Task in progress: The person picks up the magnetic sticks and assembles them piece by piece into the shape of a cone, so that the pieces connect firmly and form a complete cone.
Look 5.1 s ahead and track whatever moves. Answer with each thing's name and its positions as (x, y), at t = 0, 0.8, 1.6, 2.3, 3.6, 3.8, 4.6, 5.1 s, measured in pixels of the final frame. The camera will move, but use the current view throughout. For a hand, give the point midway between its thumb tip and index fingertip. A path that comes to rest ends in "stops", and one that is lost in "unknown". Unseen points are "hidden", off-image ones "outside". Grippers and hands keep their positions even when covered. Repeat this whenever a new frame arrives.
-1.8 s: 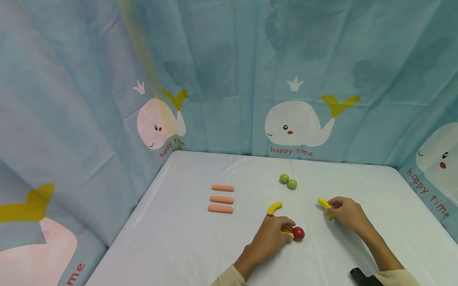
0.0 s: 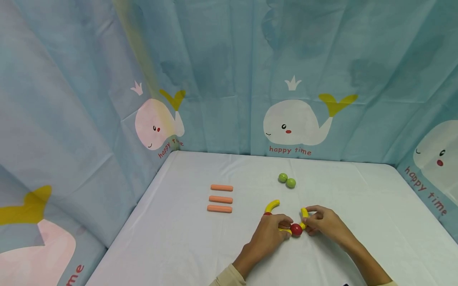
magnetic assembly of yellow curved sticks and red balls: (288, 232) (281, 233) (285, 234) (293, 235) (299, 236) stops
yellow curved magnetic stick: (305, 214) (303, 215) (301, 210) (295, 206) stops
left hand: (289, 232) (271, 208) (266, 212) (268, 214) (271, 216) (269, 208) (271, 176) (273, 175)
right hand: (300, 217) (300, 219) (300, 215) (296, 210) (293, 210) stops

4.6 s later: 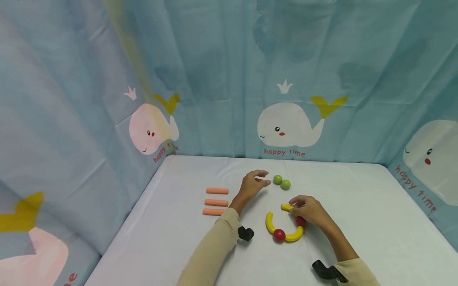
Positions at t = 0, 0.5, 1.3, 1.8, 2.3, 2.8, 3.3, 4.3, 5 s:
green magnetic ball: (278, 180) (278, 180) (278, 179) (276, 180) (275, 180) (273, 182) (274, 186) (272, 200) (274, 204)
left hand: (266, 178) (268, 177) (274, 178) (274, 180) (272, 179) (271, 182) (273, 185) (272, 201) (274, 206)

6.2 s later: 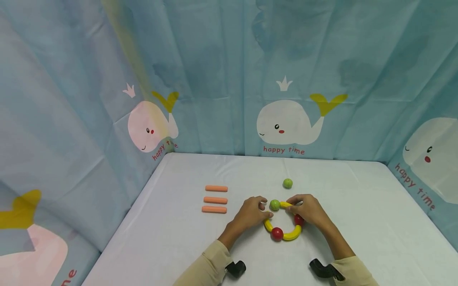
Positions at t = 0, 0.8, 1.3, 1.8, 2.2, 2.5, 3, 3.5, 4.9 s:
magnetic assembly of yellow curved sticks and red balls: (293, 235) (292, 235) (290, 234) (290, 234) (289, 234) (289, 234) (289, 234) (289, 235) (271, 213)
yellow curved magnetic stick: (286, 205) (286, 205) (288, 204) (287, 205) (287, 205) (287, 207) hidden hidden (296, 225)
green magnetic ball: (275, 205) (276, 204) (276, 204) (276, 204) (276, 204) (276, 204) (275, 204) (276, 205) (300, 210)
orange straight magnetic stick: (214, 210) (214, 210) (214, 210) (214, 210) (214, 210) (214, 210) (214, 210) (216, 211) (221, 201)
left hand: (267, 210) (266, 212) (264, 210) (265, 208) (262, 211) (252, 210) (228, 210) (207, 212) (216, 207)
right hand: (284, 209) (284, 209) (285, 208) (284, 208) (284, 208) (279, 204) (271, 204) (272, 206) (296, 211)

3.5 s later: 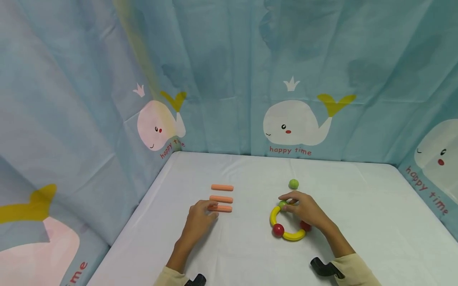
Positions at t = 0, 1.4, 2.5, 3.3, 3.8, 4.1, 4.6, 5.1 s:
magnetic assembly of yellow curved sticks and red balls: (294, 236) (276, 214) (274, 209) (272, 209) (272, 209) (273, 209) (272, 210) (275, 207)
green magnetic ball: (282, 205) (306, 211) stops
orange straight magnetic stick: (222, 209) (227, 199) (254, 189) (277, 183) (281, 185) stops
left hand: (213, 210) (221, 206) (252, 195) (275, 188) (279, 190) (279, 192) (274, 192) (243, 193)
right hand: (277, 206) (302, 211) stops

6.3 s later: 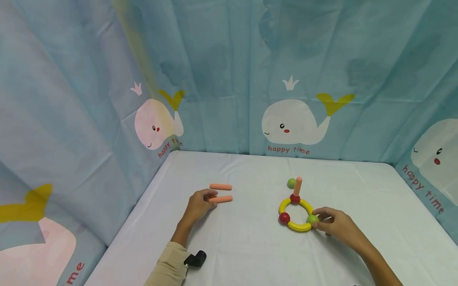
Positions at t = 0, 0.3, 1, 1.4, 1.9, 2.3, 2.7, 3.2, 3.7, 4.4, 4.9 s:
yellow curved magnetic stick: (298, 228) (294, 229) (284, 225) (279, 223) (274, 220) (273, 219) stops
green magnetic ball: (313, 220) (310, 223) (299, 225) (295, 226) (289, 226) (287, 225) (287, 225) (287, 225) (287, 225) (288, 225) (282, 226)
orange straight magnetic stick: (221, 199) (222, 199) (227, 190) (237, 190) (249, 191) (259, 191) (268, 190) stops
left hand: (212, 200) (212, 200) (224, 196) (234, 197) (246, 197) (257, 197) (265, 197) (268, 197) (266, 202) stops
right hand: (309, 221) (306, 224) (297, 228) (293, 230) (287, 230) (285, 229) (285, 228) (285, 228) (294, 216) (291, 203) (292, 206)

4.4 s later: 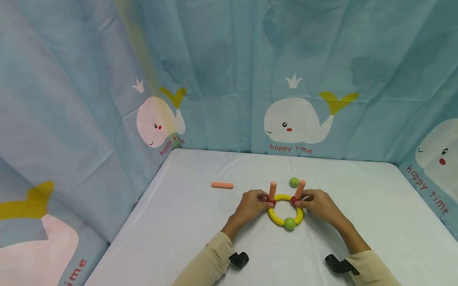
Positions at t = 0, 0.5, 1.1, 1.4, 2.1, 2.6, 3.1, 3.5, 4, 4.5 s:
magnetic assembly of yellow curved sticks and red balls: (283, 197) (284, 198) (290, 202) stops
yellow curved magnetic stick: (276, 218) (272, 218) (289, 226) (286, 226) (274, 218) stops
green magnetic ball: (290, 224) (284, 225) (274, 222) (270, 219) hidden hidden (265, 203) stops
orange straight magnetic stick: (300, 189) (301, 194) (303, 203) (302, 206) (291, 209) stops
orange straight magnetic stick: (273, 191) (272, 189) (279, 186) (281, 185) (290, 185) stops
left hand: (268, 203) (268, 201) (272, 198) (276, 196) (283, 194) (283, 193) (265, 182) (244, 179) (231, 179) (218, 181)
right hand: (293, 203) (294, 205) (296, 215) (293, 219) (286, 221) stops

